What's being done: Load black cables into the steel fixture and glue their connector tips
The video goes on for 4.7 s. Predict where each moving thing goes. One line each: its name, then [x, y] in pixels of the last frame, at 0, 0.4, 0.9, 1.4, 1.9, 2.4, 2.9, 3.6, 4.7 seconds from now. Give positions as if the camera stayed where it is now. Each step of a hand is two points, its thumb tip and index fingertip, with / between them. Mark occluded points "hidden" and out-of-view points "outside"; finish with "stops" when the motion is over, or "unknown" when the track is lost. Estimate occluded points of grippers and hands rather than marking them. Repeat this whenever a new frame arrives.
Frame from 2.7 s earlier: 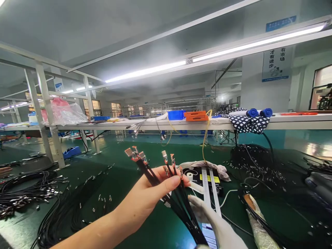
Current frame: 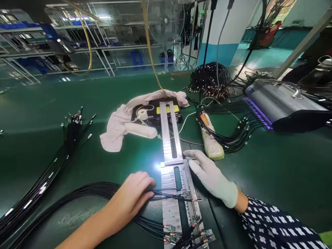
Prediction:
bundle of black cables with connector tips: [96, 189] [97, 188] [99, 184] [102, 183] [96, 187] [99, 185] [104, 183] [106, 182] [103, 184]
left hand: [152, 192]/[153, 193] [147, 178]/[148, 176] [155, 177]/[166, 175] [152, 177]/[166, 174] [157, 203]/[158, 209] [155, 180]/[167, 180] [158, 179]/[168, 178] [156, 181]/[166, 179] [157, 185]/[169, 183]
right hand: [190, 161]/[184, 156] [197, 165]/[192, 159] [196, 167]/[191, 161] [194, 167]/[189, 162] [197, 174]/[191, 170] [196, 173]/[190, 169] [196, 174]/[190, 170] [196, 174]/[190, 170] [197, 178]/[192, 175]

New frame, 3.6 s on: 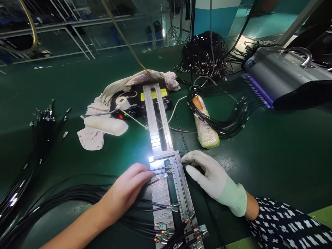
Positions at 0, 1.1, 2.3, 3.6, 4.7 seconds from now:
bundle of black cables with connector tips: [75, 193] [70, 196] [54, 208] [70, 198] [72, 198]
left hand: [143, 180]/[155, 177] [144, 184]/[157, 180] [141, 200]/[155, 187] [138, 194]/[155, 186] [146, 197]/[159, 190]
right hand: [188, 167]/[181, 164] [189, 171]/[184, 169] [193, 181]/[178, 174] [192, 176]/[181, 173] [191, 176]/[181, 173]

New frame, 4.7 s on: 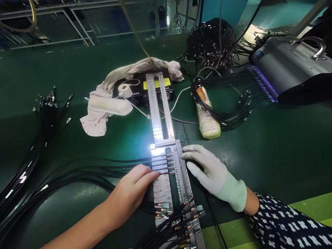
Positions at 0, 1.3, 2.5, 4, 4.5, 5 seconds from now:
bundle of black cables with connector tips: [78, 175] [69, 182] [65, 184] [71, 180] [63, 186] [72, 185]
left hand: [147, 180]/[160, 174] [148, 190]/[158, 187] [141, 221]/[143, 225] [145, 197]/[162, 185] [140, 214]/[146, 217] [148, 197]/[161, 192]
right hand: [190, 163]/[181, 159] [198, 178]/[187, 182] [194, 179]/[180, 176] [193, 176]/[180, 174] outside/[191, 247] [196, 179]/[189, 180]

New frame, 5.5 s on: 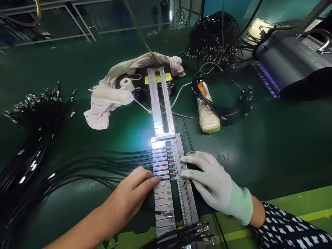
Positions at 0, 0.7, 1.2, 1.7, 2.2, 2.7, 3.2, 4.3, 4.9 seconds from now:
bundle of black cables with connector tips: [78, 171] [78, 170] [71, 173] [74, 172] [78, 170] [77, 170] [54, 182] outside [36, 193]
left hand: [148, 188]/[160, 183] [146, 188]/[161, 181] [140, 210]/[153, 199] [147, 193]/[156, 186] [149, 199]/[159, 190] [141, 196]/[157, 187] [152, 149]/[151, 142] outside [107, 211]/[115, 204]
right hand: [196, 178]/[183, 176] [196, 178]/[182, 175] [197, 181]/[179, 178] [192, 176]/[181, 173] [192, 175]/[180, 172] [195, 172]/[182, 165] [177, 163]/[173, 156] [180, 146]/[176, 141] [181, 147]/[176, 141]

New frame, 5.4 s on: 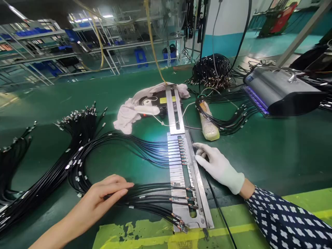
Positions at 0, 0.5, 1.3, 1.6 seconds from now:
bundle of black cables with connector tips: [78, 173] [86, 164] [98, 154] [96, 157]
left hand: [124, 191]/[133, 187] [161, 174]/[166, 172] [167, 170]/[178, 169] [163, 176]/[177, 167]

